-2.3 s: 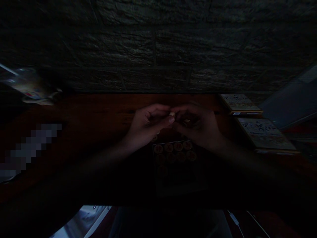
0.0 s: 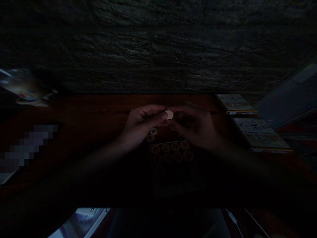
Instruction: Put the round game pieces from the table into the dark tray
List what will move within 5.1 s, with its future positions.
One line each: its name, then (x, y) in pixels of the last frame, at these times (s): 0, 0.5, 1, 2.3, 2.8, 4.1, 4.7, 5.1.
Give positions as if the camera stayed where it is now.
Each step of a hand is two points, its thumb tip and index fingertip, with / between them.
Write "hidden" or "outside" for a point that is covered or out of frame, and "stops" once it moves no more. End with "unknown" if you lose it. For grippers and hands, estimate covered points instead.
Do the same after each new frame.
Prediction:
round wooden game piece: (169, 115) (171, 115) (170, 113) (168, 117) (170, 117) (168, 120) (171, 151) hidden
left hand: (169, 115)/(168, 109) (169, 117)/(168, 111) (172, 120)/(169, 111) (171, 115)/(172, 111) (170, 114)/(171, 116) (164, 112)/(168, 111) (164, 124)/(172, 124) (167, 125)/(174, 127)
right hand: (167, 124)/(165, 112) (167, 120)/(169, 115) (170, 114)/(166, 110) (166, 126)/(166, 119) (167, 126)/(165, 115) (171, 127)/(166, 120) (182, 159)/(171, 157) (181, 175)/(164, 170)

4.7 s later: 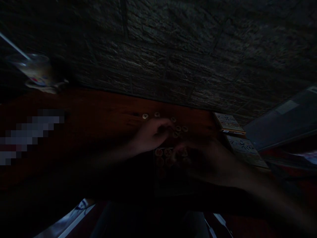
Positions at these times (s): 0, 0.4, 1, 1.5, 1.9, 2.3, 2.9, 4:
round wooden game piece: (174, 156) hidden hidden hidden hidden (169, 173) (169, 173) hidden
round wooden game piece: (158, 136) (158, 136) (158, 136) (158, 136) (158, 136) (158, 136) (158, 136) (178, 131)
left hand: (169, 131)/(176, 132) (172, 132)/(177, 135) (172, 133)/(178, 136) (173, 133)/(177, 135) (171, 129)/(176, 132) (159, 113)/(161, 113) (154, 137)/(164, 138) (180, 129)/(178, 126)
right hand: (183, 165)/(175, 161) (179, 180)/(165, 172) (179, 180)/(166, 189) (176, 179)/(166, 184) (178, 176)/(167, 179) (188, 142)/(185, 145) (179, 123)/(175, 124) (176, 131)/(173, 130)

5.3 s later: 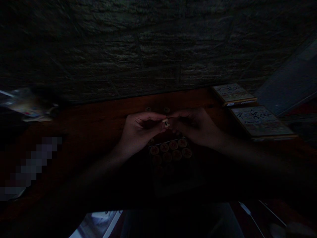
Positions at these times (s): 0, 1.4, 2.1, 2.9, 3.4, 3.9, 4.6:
left hand: (170, 126)/(167, 118) (170, 124)/(169, 114) (169, 122)/(169, 116) (173, 130)/(173, 117) (173, 132)/(175, 118) (168, 122)/(170, 116) (170, 125)/(172, 121)
right hand: (169, 123)/(165, 126) (167, 123)/(167, 125) (164, 127)/(168, 125) (165, 126)/(168, 127) (164, 127)/(166, 127) (165, 127)/(165, 124) (165, 135)/(167, 127)

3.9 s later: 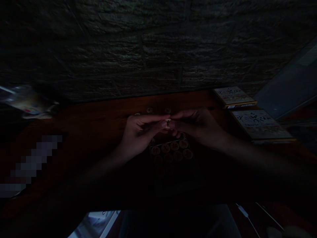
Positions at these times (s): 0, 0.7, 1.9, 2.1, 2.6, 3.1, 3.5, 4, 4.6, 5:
left hand: (170, 123)/(172, 117) (171, 126)/(174, 122) (171, 125)/(172, 116) (171, 126)/(172, 115) (174, 130)/(170, 117) (173, 122)/(168, 129) (172, 124)/(168, 128) (173, 124)/(169, 130) (173, 127)/(170, 126) (173, 126)/(169, 127)
right hand: (167, 127)/(167, 125) (166, 135)/(168, 128) (168, 124)/(168, 120) (169, 120)/(167, 118) (167, 131)/(166, 122) (168, 131)/(166, 117) (167, 134)/(164, 119) stops

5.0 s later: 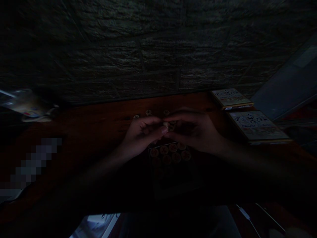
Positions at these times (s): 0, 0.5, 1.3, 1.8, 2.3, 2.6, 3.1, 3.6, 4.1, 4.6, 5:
left hand: (171, 128)/(168, 129) (171, 129)/(167, 132) (170, 128)/(169, 131) (171, 131)/(167, 128) (169, 129)/(168, 124) (171, 132)/(169, 128) (167, 124)/(168, 126) (166, 123)/(167, 125) (172, 130)/(175, 129) (167, 123)/(170, 124) (161, 117)/(166, 120)
right hand: (166, 137)/(163, 123) (167, 136)/(163, 124) (167, 138)/(163, 123) (168, 136)/(162, 124) (168, 131)/(164, 121) (166, 129)/(167, 126) (166, 132)/(164, 123) (167, 134)/(164, 124) (167, 136)/(162, 127) (168, 134)/(163, 124) (169, 134)/(167, 126)

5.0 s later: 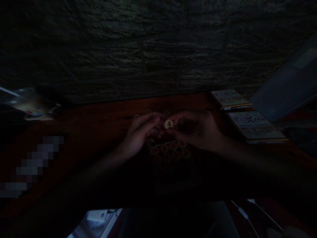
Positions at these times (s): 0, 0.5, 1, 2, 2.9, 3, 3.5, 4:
round wooden game piece: (169, 124) (169, 135) (169, 147) (169, 168) stops
left hand: (162, 116)/(167, 119) (159, 112)/(164, 118) (160, 114)/(165, 120) (146, 106)/(149, 108) (157, 124)/(160, 123) (156, 124)/(160, 123) (156, 123)/(160, 123) (154, 121)/(159, 121)
right hand: (169, 132)/(167, 124) (172, 146)/(167, 138) (175, 169)/(166, 168) (183, 143)/(177, 141) (187, 119)/(183, 119) (187, 119)/(183, 118) (185, 117)/(180, 114) (175, 110)/(173, 112)

